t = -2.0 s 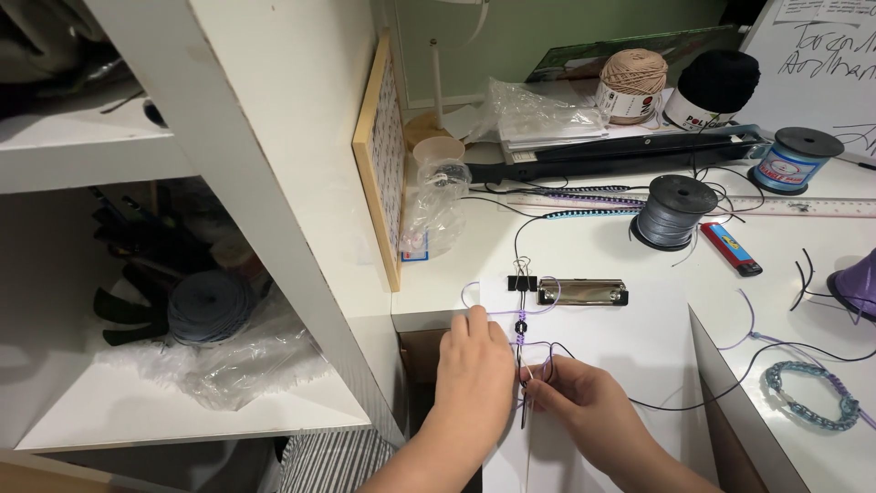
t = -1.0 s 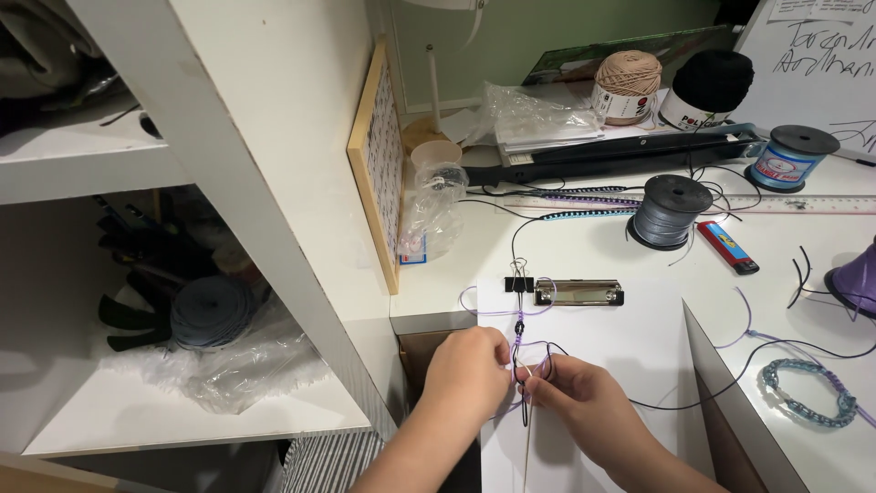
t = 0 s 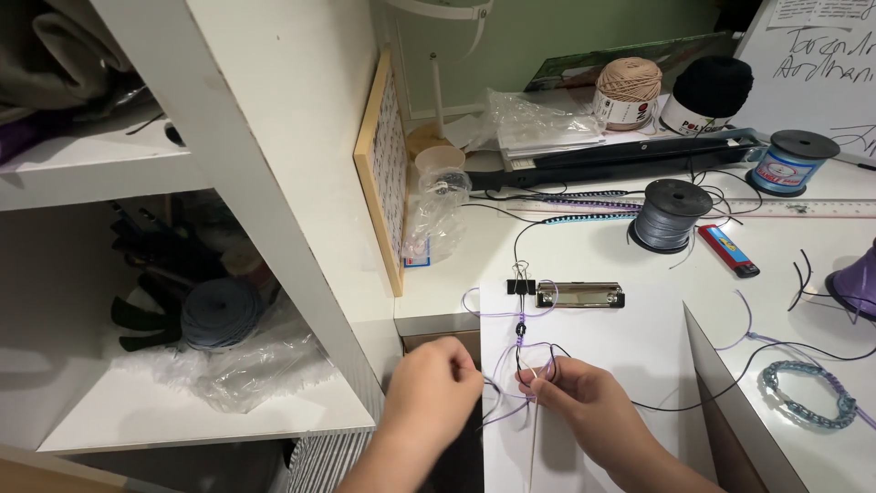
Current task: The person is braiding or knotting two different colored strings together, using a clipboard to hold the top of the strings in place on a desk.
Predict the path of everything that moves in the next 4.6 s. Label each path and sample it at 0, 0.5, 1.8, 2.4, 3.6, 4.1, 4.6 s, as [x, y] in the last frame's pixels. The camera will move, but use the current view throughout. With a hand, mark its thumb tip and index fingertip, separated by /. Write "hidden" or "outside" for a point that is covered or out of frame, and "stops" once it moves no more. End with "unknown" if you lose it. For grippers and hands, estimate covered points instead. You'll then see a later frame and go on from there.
left hand: [459, 372]/[468, 380] [415, 432]/[401, 452] [474, 392]/[478, 396] [472, 381]/[472, 391] [447, 353]/[445, 347] [479, 381]/[477, 386] [434, 365]/[433, 372]
right hand: [532, 377]/[543, 397] [532, 377]/[539, 396] [574, 410]/[573, 408] [583, 359]/[581, 368] [620, 360]/[620, 370] [572, 370]/[578, 377] [660, 367]/[631, 354]

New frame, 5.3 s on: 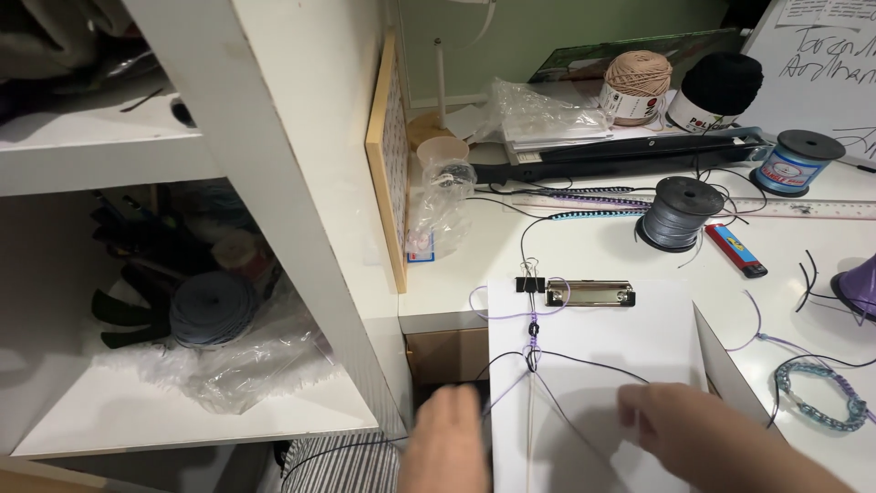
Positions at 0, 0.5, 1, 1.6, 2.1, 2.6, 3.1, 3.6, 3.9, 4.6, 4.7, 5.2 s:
left hand: [461, 438]/[470, 415] [516, 374]/[515, 378] [489, 379]/[509, 361] [490, 356]/[503, 359] [461, 373]/[482, 355] [467, 381]/[486, 359] [491, 351]/[499, 360] [459, 350]/[473, 348] [483, 370]/[509, 335] [503, 370]/[524, 354] [507, 361]/[526, 354] [526, 347]/[531, 348]
right hand: [634, 427]/[633, 434] [553, 381]/[552, 377] [561, 355]/[558, 366] [590, 355]/[580, 365] [590, 345]/[582, 368] [614, 329]/[617, 351] [624, 351]/[620, 372] [634, 347]/[628, 367] [615, 379]/[625, 381] [547, 359]/[546, 350] [547, 358]/[546, 349] [556, 341]/[554, 353]

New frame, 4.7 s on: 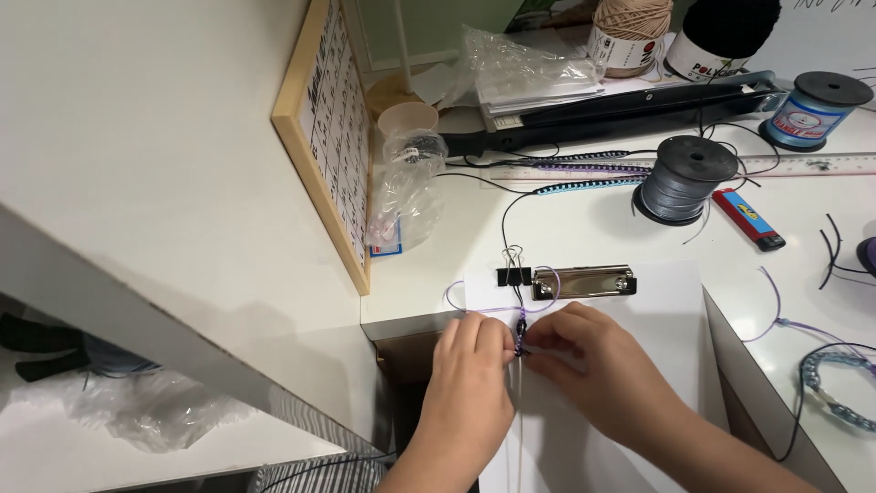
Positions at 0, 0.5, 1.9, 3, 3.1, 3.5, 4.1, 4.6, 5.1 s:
left hand: [486, 365]/[506, 357] [505, 350]/[512, 351] [495, 354]/[504, 360] [516, 350]/[517, 356] [509, 351]/[515, 357] [505, 354]/[512, 360] [516, 351]/[521, 354] stops
right hand: [531, 359]/[530, 348] [540, 341]/[538, 354] [554, 357]/[549, 367] [540, 348]/[536, 361] [536, 351]/[538, 365] [534, 352]/[533, 366] [536, 349]/[531, 361] [540, 354]/[532, 360] [539, 364]/[540, 375]

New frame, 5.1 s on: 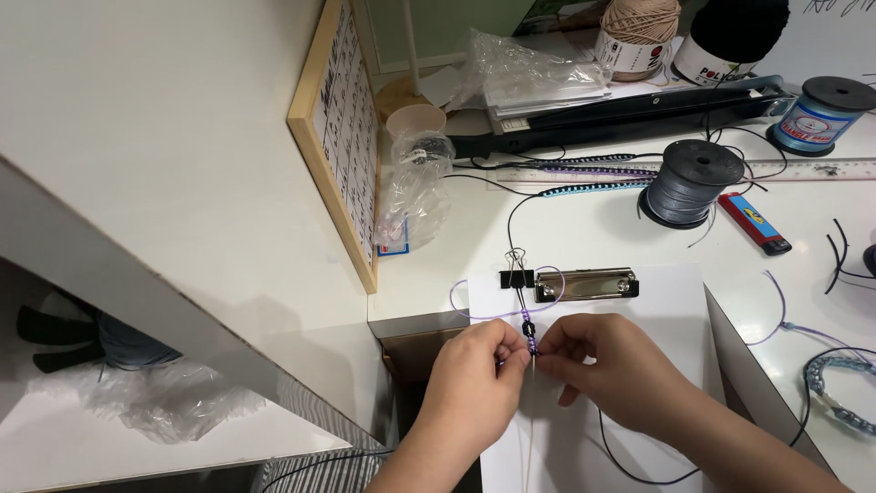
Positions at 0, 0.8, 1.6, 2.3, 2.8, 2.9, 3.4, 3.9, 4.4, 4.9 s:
left hand: [521, 353]/[524, 359] [519, 354]/[520, 359] [508, 349]/[516, 339] [521, 349]/[527, 360] [514, 357]/[523, 356] [512, 357]/[521, 359] [508, 363]/[504, 354] [504, 352]/[504, 355] stops
right hand: [541, 362]/[543, 373] [543, 352]/[536, 363] [546, 370]/[535, 363] [542, 350]/[529, 351] [535, 355]/[529, 348] [538, 357]/[544, 355] [542, 364]/[536, 367] [540, 359]/[539, 368] [536, 369]/[532, 375] [524, 357]/[530, 377]

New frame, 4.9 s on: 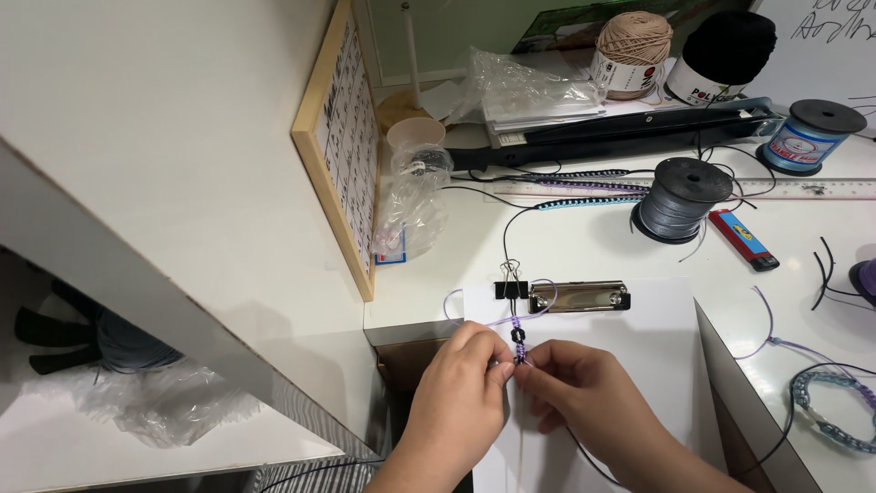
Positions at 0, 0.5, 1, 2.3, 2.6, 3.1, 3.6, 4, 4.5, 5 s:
right hand: [517, 369]/[523, 389] [520, 370]/[527, 390] [523, 361]/[520, 384] [525, 372]/[520, 374] [524, 370]/[519, 374] [524, 371]/[535, 381] [532, 356]/[534, 375] [534, 360]/[539, 377] [531, 362]/[536, 377] [530, 364]/[527, 375]

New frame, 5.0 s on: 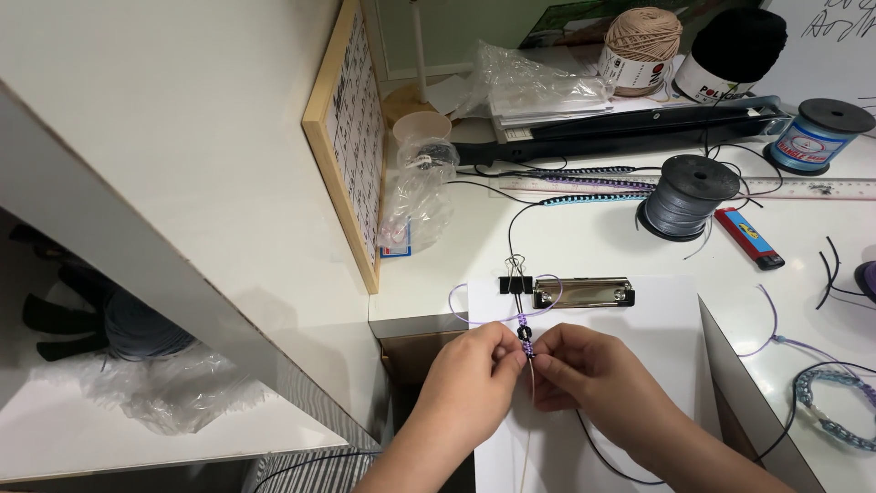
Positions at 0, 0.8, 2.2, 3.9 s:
left hand: [517, 354]/[520, 360] [510, 356]/[515, 363] [522, 356]/[524, 365] [512, 403]/[507, 383]
right hand: [535, 356]/[532, 367] [539, 357]/[541, 372] [553, 354]/[549, 373] [546, 392]/[557, 402]

